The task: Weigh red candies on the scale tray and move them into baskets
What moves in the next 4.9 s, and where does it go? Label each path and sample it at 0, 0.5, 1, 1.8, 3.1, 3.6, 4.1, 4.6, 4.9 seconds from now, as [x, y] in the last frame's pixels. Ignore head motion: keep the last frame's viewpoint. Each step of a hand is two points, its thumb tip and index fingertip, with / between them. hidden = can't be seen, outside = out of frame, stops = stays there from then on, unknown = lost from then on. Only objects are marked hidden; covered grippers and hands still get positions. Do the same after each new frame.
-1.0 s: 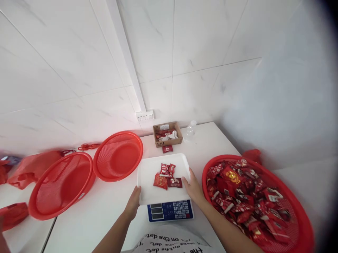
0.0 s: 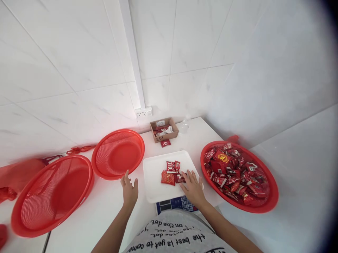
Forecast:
orange-red candy packet: [168, 179] [168, 179] [168, 179] [169, 181] [127, 158] stops
red and white candy packet: [171, 167] [171, 167] [171, 167] [171, 167] [171, 167] [172, 166] [164, 170] [161, 174] [166, 180]
small red and white candy: [177, 166] [177, 166] [177, 166] [177, 166] [177, 166] [177, 166] [177, 165] [180, 165] [168, 175]
left hand: [136, 178]/[128, 171] [139, 174]/[134, 167] [167, 185]/[168, 173] [167, 184]/[166, 177] unknown

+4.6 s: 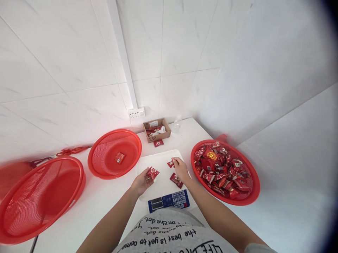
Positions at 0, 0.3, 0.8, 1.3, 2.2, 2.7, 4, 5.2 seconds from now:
dark red candy packet: [176, 181] hidden hidden hidden [173, 178] [173, 181] [124, 163] [124, 163]
red and white candy packet: [153, 173] [157, 179] [153, 180] [153, 180] [143, 176] [132, 157] stops
small red and white candy: [171, 164] [159, 174] [159, 177] [159, 177] [149, 175] [125, 144] stops
left hand: [150, 167]/[153, 171] [157, 169]/[160, 172] [156, 174]/[158, 174] [151, 173]/[156, 170] [139, 167]/[145, 165] [136, 163]/[140, 162] [129, 173]/[131, 170] [150, 183]/[152, 181]
right hand: [173, 160]/[170, 160] [160, 169]/[158, 169] [158, 174]/[157, 173] [162, 172]/[160, 168] [173, 180]/[171, 172] [176, 184]/[171, 177] [171, 197]/[168, 191] [211, 176]/[205, 167]

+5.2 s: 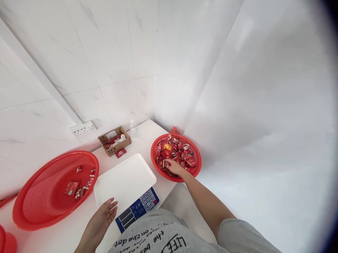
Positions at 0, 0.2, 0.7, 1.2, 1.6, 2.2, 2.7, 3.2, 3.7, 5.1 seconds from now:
large red packet with yellow characters: hidden hidden hidden hidden [157, 158] [121, 190] [119, 190] [120, 195] [126, 207] [114, 191]
red candy packet with white logo: hidden hidden hidden hidden hidden [142, 185] [143, 174] [133, 174] stops
small red candy packet: hidden hidden hidden hidden hidden [140, 193] [133, 183] stops
left hand: [111, 201]/[113, 198] [115, 196]/[118, 193] [124, 189]/[126, 187] [128, 187]/[128, 185] [133, 181]/[133, 178] [120, 189]/[119, 188] [117, 191]/[117, 189] [118, 197]/[118, 195] [121, 206]/[125, 203] [111, 199]/[105, 208]
right hand: [168, 167]/[163, 161] [168, 162]/[165, 156] [169, 171]/[162, 165] [172, 155]/[169, 151] [164, 155]/[163, 151] [143, 182]/[139, 183] [142, 174]/[141, 172] [135, 180]/[135, 173] [126, 201]/[131, 206] [137, 202]/[138, 206]

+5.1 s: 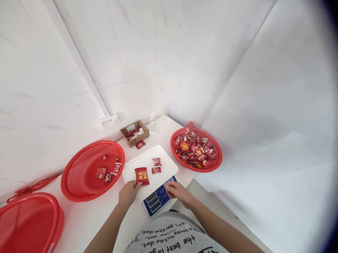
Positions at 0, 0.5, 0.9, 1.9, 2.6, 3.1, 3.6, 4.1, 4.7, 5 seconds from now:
red candy packet with white logo: [157, 162] [157, 162] [157, 164] [158, 168] [158, 172] stops
small red candy packet: [156, 170] [156, 171] [158, 173] [162, 177] [159, 181] stops
dark red candy packet with white print: hidden hidden hidden hidden hidden hidden [188, 153] [156, 158] stops
small orange-red candy packet: hidden hidden hidden hidden hidden hidden [185, 158] [152, 168] stops
left hand: [140, 181]/[136, 189] [145, 177]/[145, 170] [163, 169]/[160, 159] [165, 180]/[163, 169] [159, 190]/[154, 176] [149, 193]/[146, 181] [151, 192]/[148, 181] [147, 196]/[144, 184] [156, 181]/[151, 167] [153, 180]/[150, 167]
right hand: [165, 186]/[165, 189] [158, 184]/[153, 174] [177, 169]/[172, 165] [186, 159]/[183, 156] [190, 157]/[187, 156] [192, 155]/[191, 153] [188, 156]/[187, 156] [158, 160]/[156, 161] [162, 170]/[157, 163] [160, 178]/[154, 169]

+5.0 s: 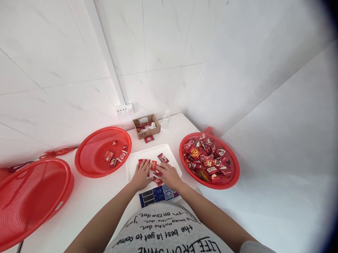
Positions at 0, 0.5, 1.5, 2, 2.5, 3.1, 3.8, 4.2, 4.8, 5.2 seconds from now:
small red candy packet: [157, 181] [157, 181] [155, 173] hidden hidden hidden hidden hidden hidden hidden
left hand: [153, 177]/[152, 163] [154, 179]/[154, 165] [154, 176]/[154, 165] [153, 175]/[152, 164] [165, 180]/[166, 168] [164, 172]/[162, 161] [159, 174]/[157, 162] [162, 168]/[159, 158] [153, 191]/[153, 178] [138, 192]/[138, 180]
right hand: [160, 177]/[156, 167] [168, 173]/[160, 168] [160, 172]/[159, 163] [160, 168]/[159, 161] [185, 164]/[185, 159] [198, 172]/[196, 168] [198, 172]/[195, 170] [198, 172]/[195, 171] [197, 172]/[195, 169] [197, 171]/[196, 173]

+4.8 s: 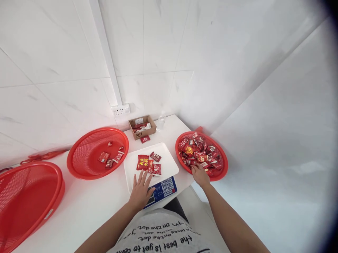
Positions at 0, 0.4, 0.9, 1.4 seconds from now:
left hand: [154, 188]/[152, 175] [139, 190]/[138, 178] [148, 177]/[147, 168] [151, 176]/[151, 168]
right hand: [193, 168]/[191, 166] [193, 167]/[192, 169] [180, 158]/[179, 153] [182, 156]/[180, 157]

